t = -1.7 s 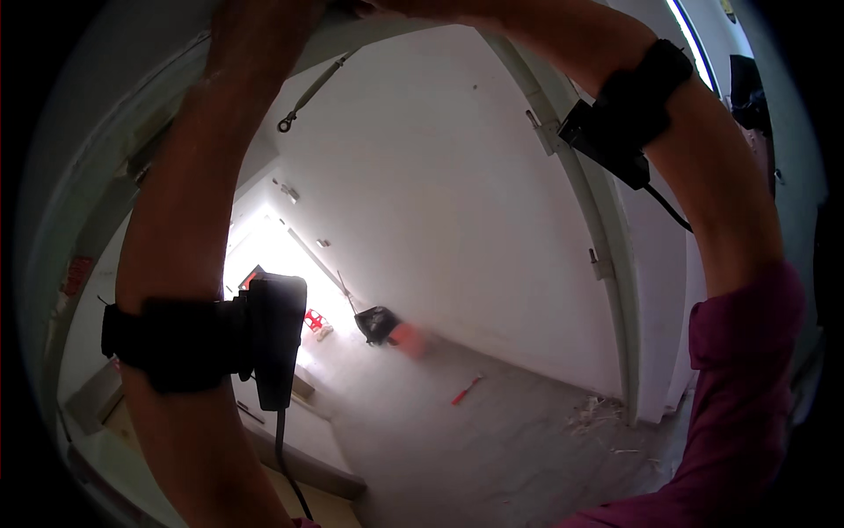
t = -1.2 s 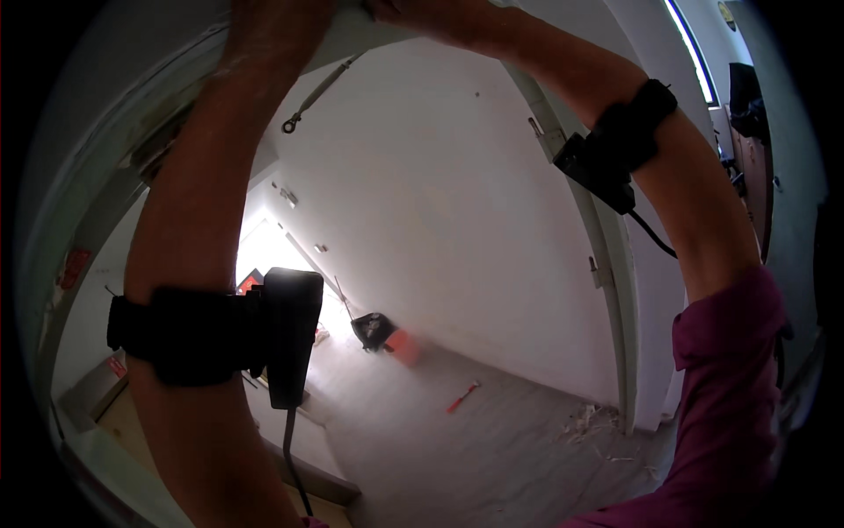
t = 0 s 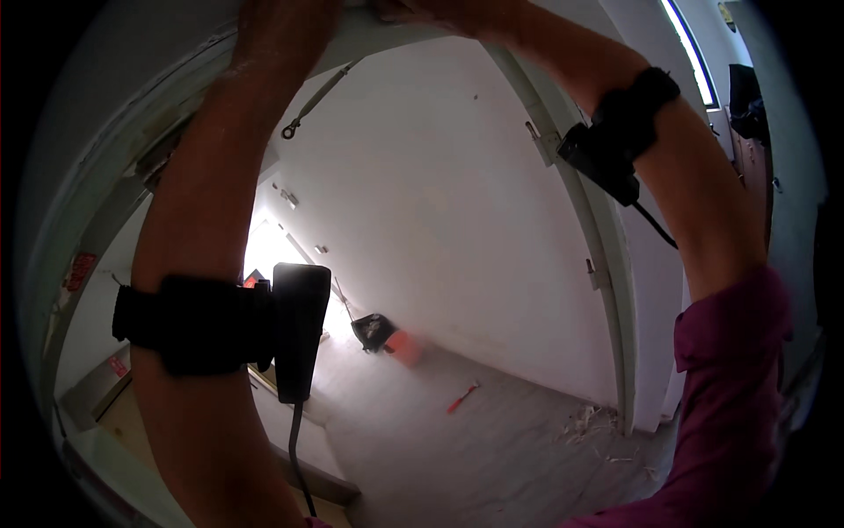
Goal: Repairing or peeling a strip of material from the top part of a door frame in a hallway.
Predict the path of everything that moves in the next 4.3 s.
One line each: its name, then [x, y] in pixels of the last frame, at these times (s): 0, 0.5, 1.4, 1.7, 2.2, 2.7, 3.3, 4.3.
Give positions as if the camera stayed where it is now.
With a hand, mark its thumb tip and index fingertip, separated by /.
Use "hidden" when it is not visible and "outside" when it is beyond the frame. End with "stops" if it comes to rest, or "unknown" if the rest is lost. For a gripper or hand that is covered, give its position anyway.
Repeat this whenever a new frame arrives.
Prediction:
translucent white tape strip: [356, 3] [363, 9] [374, 12] [374, 10] [373, 8] [376, 5] [374, 7] outside
right hand: [376, 5]/outside [380, 7]/[399, 5] [402, 22]/[425, 30] [402, 19]/[421, 31] [398, 14]/[416, 10] [404, 18]/[425, 16] [404, 22]/[412, 49] [457, 2]/[445, 24]

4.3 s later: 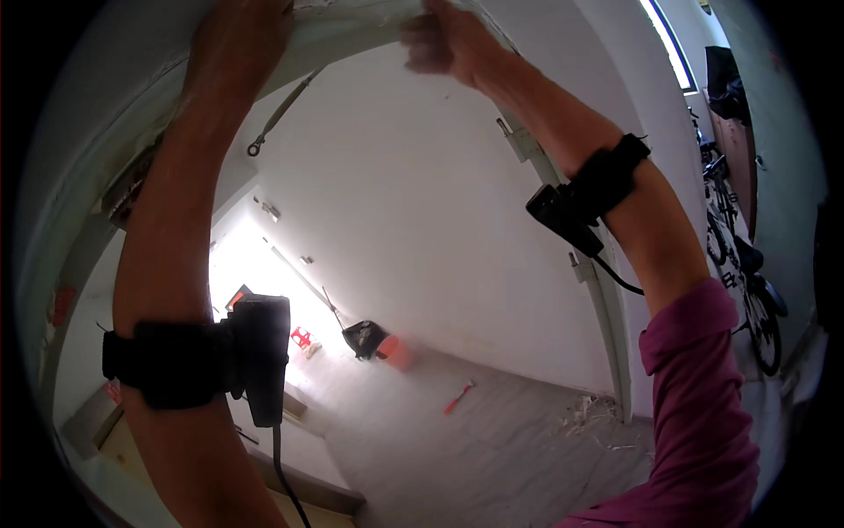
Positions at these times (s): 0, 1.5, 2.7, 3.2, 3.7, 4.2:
translucent white tape strip: [348, 7] hidden [332, 4] [316, 9] [319, 4] [322, 3]
right hand: [416, 3]/[405, 27] [390, 16]/[385, 20] [362, 9]/[374, 5] [340, 15]/[345, 8] [336, 14]/outside [353, 4]/outside

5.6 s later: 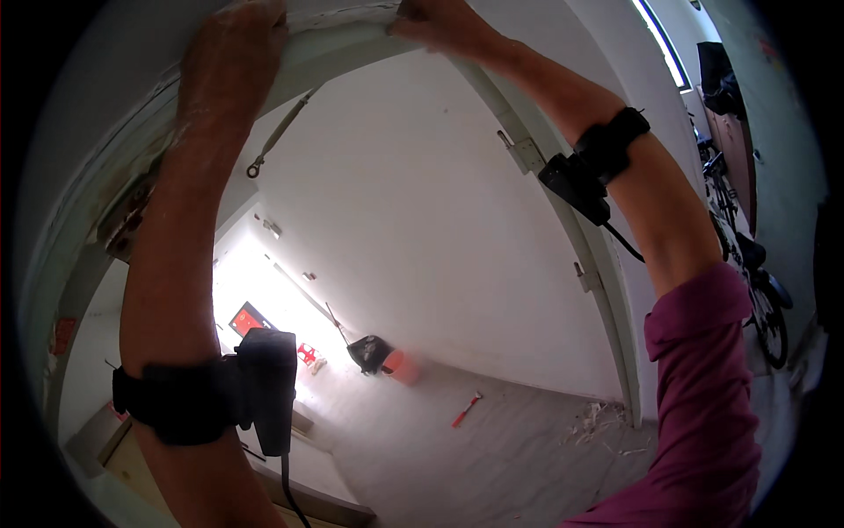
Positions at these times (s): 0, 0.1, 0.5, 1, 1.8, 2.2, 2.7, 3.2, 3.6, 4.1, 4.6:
left hand: [268, 22]/[257, 23] [271, 22]/[259, 24] [266, 24]/[255, 27] [269, 30]/[260, 42] [268, 25]/[257, 28] [265, 24]/[255, 26] [266, 23]/[257, 23] [262, 24]/[252, 27] [261, 29]/[255, 41] [268, 22]/[261, 36] [261, 23]/[254, 39]
right hand: [387, 27]/[404, 22] [387, 30]/[403, 29] [371, 29]/[392, 36] [400, 24]/[417, 46] [412, 11]/[414, 25] [391, 23]/[381, 34] [393, 13]/[398, 28] [374, 25]/[387, 25] [369, 26]/[377, 17] [391, 22]/[401, 15] [392, 27]/[409, 30]

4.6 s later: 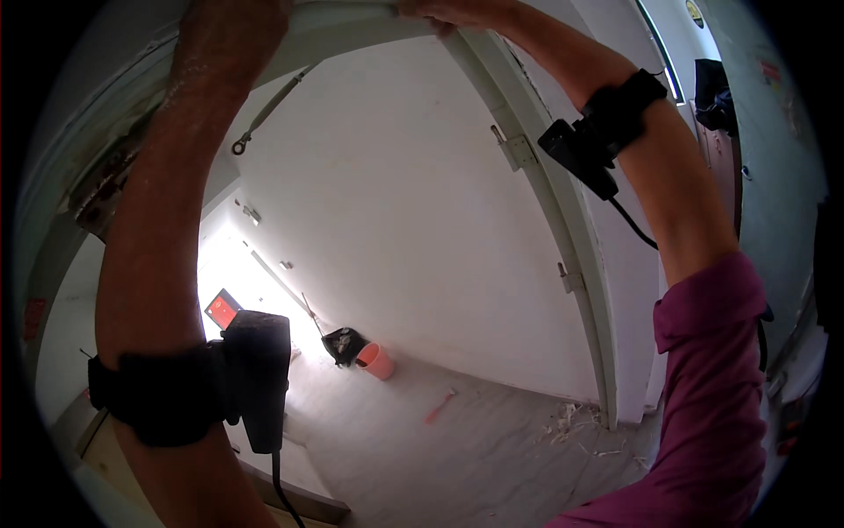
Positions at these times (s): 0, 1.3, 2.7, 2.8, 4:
translucent white tape strip: [343, 3] [346, 4] [371, 7] [371, 7] [354, 6]
right hand: [395, 12]/[412, 17] [403, 12]/[420, 13] [414, 22]/[426, 18] stops

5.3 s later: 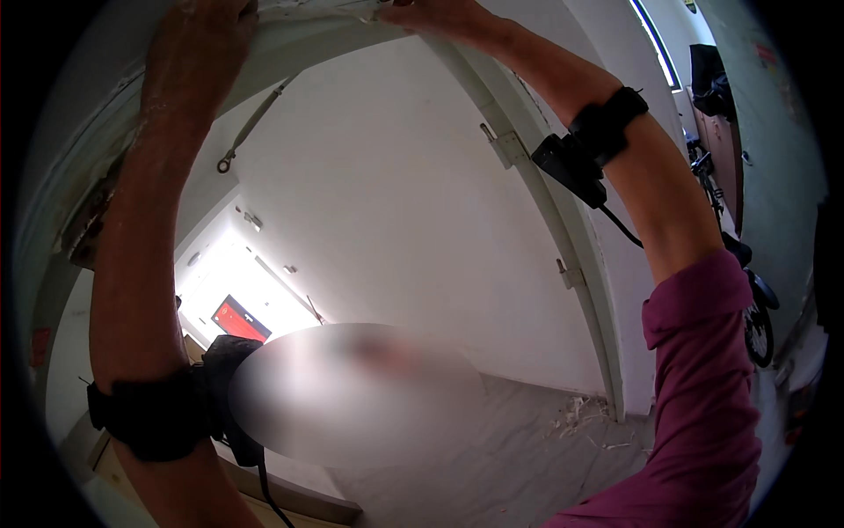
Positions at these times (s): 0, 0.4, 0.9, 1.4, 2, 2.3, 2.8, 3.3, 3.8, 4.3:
translucent white tape strip: [324, 11] [331, 8] [322, 12] [345, 10] [335, 12] [345, 11] [342, 7] [357, 6] [338, 7] [319, 1]
left hand: [235, 12]/[226, 14] [242, 11]/[236, 13] [236, 15]/[229, 26] [233, 13]/[227, 26] [233, 15]/[230, 28] [228, 23]/[225, 35] [241, 9]/[235, 23] [239, 12]/[230, 28] [231, 17]/[223, 25] [242, 8]/[231, 9]
right hand: [374, 14]/[385, 5] [384, 10]/[393, 6] [376, 11]/[388, 11] [387, 8]/[407, 18] [375, 12]/[400, 20] [390, 13]/[409, 25] [382, 13]/[397, 19] [399, 17]/[418, 21] [410, 3]/outside [370, 2]/[377, 0]

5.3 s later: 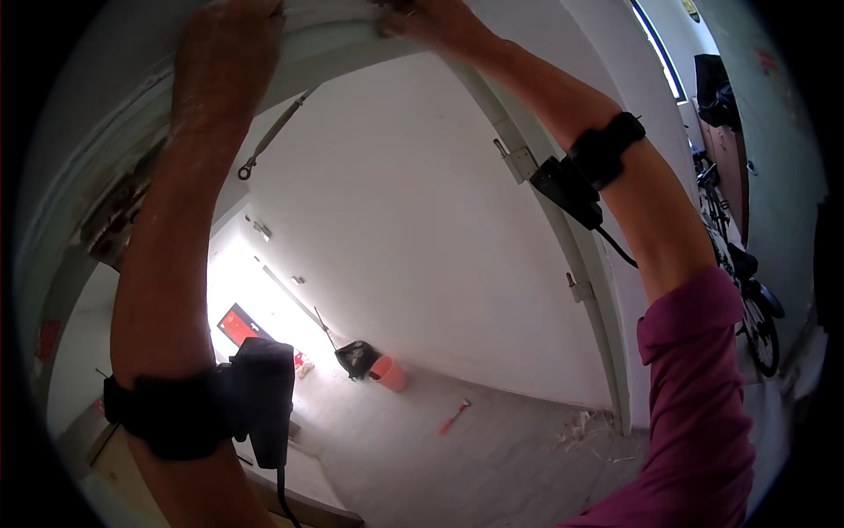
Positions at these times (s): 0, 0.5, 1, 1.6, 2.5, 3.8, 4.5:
translucent white tape strip: [330, 12] [325, 13] [328, 11] [348, 11] stops
left hand: [263, 16]/[252, 15] [264, 20]/[256, 19] [265, 19]/[257, 18] [271, 15]/[259, 15] [266, 18]/[259, 33] [268, 12]/[256, 15] [264, 18]/[255, 19]
right hand: [373, 15]/[381, 13] [364, 11]/[376, 13] [372, 13]/[378, 4] [393, 22]/[394, 15] [405, 19]/[400, 16] [408, 17]/[407, 13] [411, 18]/[416, 17]

